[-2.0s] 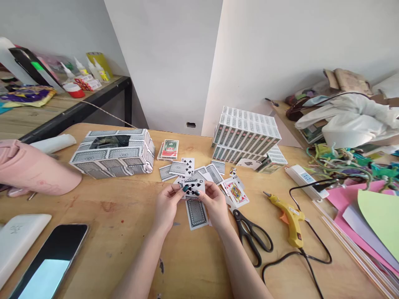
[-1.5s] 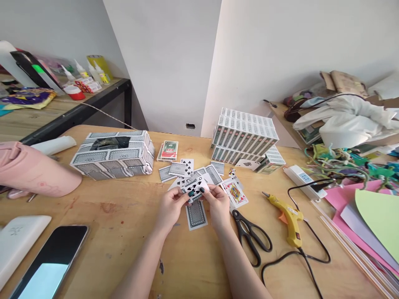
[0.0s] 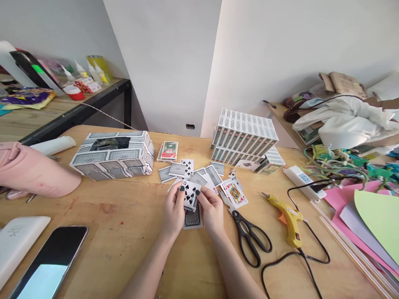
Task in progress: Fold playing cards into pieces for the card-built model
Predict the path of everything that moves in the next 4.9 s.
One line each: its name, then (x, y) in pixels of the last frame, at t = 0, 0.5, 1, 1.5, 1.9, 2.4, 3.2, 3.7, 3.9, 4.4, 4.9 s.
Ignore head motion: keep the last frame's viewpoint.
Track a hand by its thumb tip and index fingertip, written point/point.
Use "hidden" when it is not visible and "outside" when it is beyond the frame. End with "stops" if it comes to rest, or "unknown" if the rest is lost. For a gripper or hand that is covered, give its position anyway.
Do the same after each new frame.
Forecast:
folded playing-card piece: (190, 195) (190, 200) (190, 201) (191, 200) (190, 201) (190, 203) (189, 200) (182, 199) stops
left hand: (183, 190)/(184, 184) (182, 194)/(184, 192) (183, 194)/(184, 190) (185, 192)/(186, 190) (183, 195)/(186, 192) (183, 195)/(185, 195) (185, 192)/(186, 193) (187, 190)/(185, 184) (188, 191)/(187, 183) (188, 189)/(186, 189) (188, 188)/(188, 190)
right hand: (198, 193)/(193, 189) (198, 196)/(196, 196) (199, 198)/(195, 196) (198, 196)/(196, 194) (199, 197)/(196, 194) (199, 198)/(196, 197) (195, 193)/(193, 201) (190, 198)/(182, 202) (189, 199)/(181, 201) (185, 203)/(180, 207) (188, 197)/(181, 206)

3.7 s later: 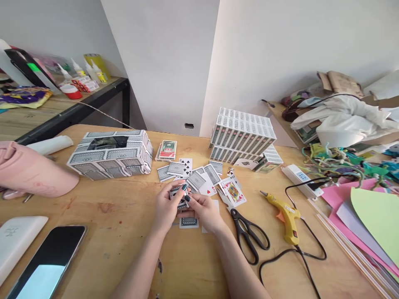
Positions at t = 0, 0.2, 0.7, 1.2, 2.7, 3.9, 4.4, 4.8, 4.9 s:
folded playing-card piece: (181, 198) (181, 198) (180, 200) (182, 198) (184, 200) (196, 195) (195, 194) stops
left hand: (185, 189)/(184, 183) (187, 190)/(185, 183) (186, 188)/(184, 188) (186, 187)/(186, 189) (187, 186)/(187, 189) (191, 196)/(197, 190) (188, 199)/(195, 188) (188, 192)/(191, 191) (186, 191)/(189, 194)
right hand: (188, 197)/(180, 201) (187, 197)/(179, 200) (184, 202)/(179, 206) (186, 196)/(179, 205) (186, 205)/(176, 204) (204, 191)/(197, 188) (204, 190)/(198, 187) (201, 190)/(197, 188) (201, 191)/(197, 191)

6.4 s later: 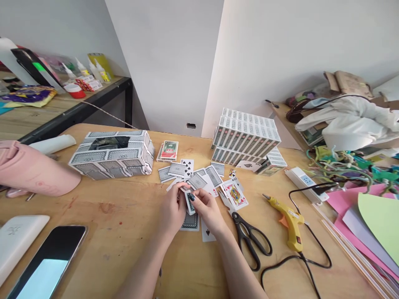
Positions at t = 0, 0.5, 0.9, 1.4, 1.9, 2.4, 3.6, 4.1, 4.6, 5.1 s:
folded playing-card piece: (190, 201) (193, 193) (199, 189) (194, 195) (193, 196) (194, 196) (193, 199) (192, 198) (196, 197) (197, 196)
left hand: (184, 192)/(187, 184) (180, 191)/(183, 184) (187, 195)/(185, 191) (193, 205)/(191, 207) (191, 206)/(189, 208) (191, 207)/(189, 209) (190, 207)/(190, 209) (192, 205)/(192, 208) (195, 205)/(194, 193) (197, 206)/(196, 185)
right hand: (192, 196)/(193, 201) (202, 187)/(195, 191) unknown

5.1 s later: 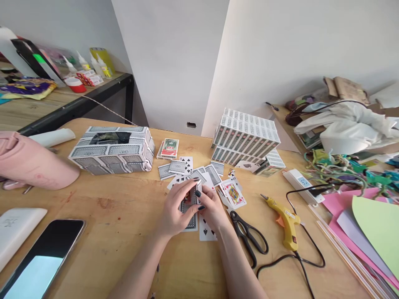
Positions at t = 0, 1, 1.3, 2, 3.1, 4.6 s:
folded playing-card piece: (196, 194) (197, 190) (197, 191) (194, 189) (192, 187) (191, 187)
left hand: (196, 203)/(196, 183) (195, 200)/(194, 183) (197, 206)/(195, 184) (194, 199)/(191, 180) (188, 193)/(188, 177) (186, 193)/(190, 178)
right hand: (197, 194)/(191, 187) (201, 193)/(206, 177) (202, 197)/(205, 177) (200, 198)/(201, 179) (198, 191)/(196, 187) (197, 195)/(194, 192)

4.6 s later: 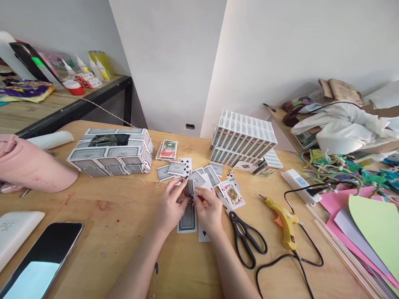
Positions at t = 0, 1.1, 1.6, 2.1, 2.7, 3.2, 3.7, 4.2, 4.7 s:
folded playing-card piece: (190, 189) (190, 201) (196, 199) (156, 175) stops
seven of spades card: (175, 184) (175, 184) (175, 184) (175, 184) (175, 185) (173, 181) (181, 199) (187, 189) (191, 194)
red queen playing card: (187, 218) (187, 218) (187, 218) (184, 215) (186, 224) (186, 230) (193, 191) (190, 185) (185, 180)
left hand: (185, 194)/(190, 179) (185, 189)/(185, 206) (193, 195)/(187, 212) (155, 181)/(148, 173) (179, 189)/(178, 185) (168, 184)/(169, 183) (178, 186)/(182, 187) (183, 192)/(187, 189) (178, 193)/(193, 190)
right hand: (196, 196)/(193, 193) (198, 192)/(197, 207) (207, 191)/(203, 201) (177, 220)/(183, 198) (180, 216)/(189, 206) (187, 229)/(189, 207) (200, 187)/(200, 194) (199, 187)/(202, 190) (200, 190)/(198, 185)

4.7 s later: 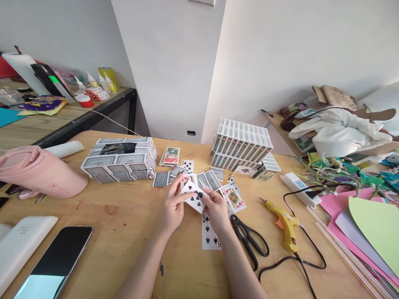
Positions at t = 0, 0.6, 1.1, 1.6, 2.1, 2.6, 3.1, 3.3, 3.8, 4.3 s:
red queen playing card: (188, 183) (192, 207) (186, 186) (185, 194) (184, 196) stops
left hand: (181, 196)/(196, 194) (186, 193)/(189, 188) (189, 193)/(186, 183) (189, 193)/(189, 191) (190, 195)/(190, 189) (191, 196)/(190, 189) (190, 195)/(189, 192) (191, 196)/(190, 193) (191, 196)/(191, 193) (185, 197)/(190, 192)
right hand: (202, 194)/(200, 189) (203, 192)/(203, 196) (199, 197)/(198, 196) (200, 195)/(199, 197) (202, 194)/(202, 201) (202, 194)/(201, 200) (201, 195)/(201, 200) (201, 195)/(201, 201) (201, 196)/(200, 200) (202, 196)/(202, 203)

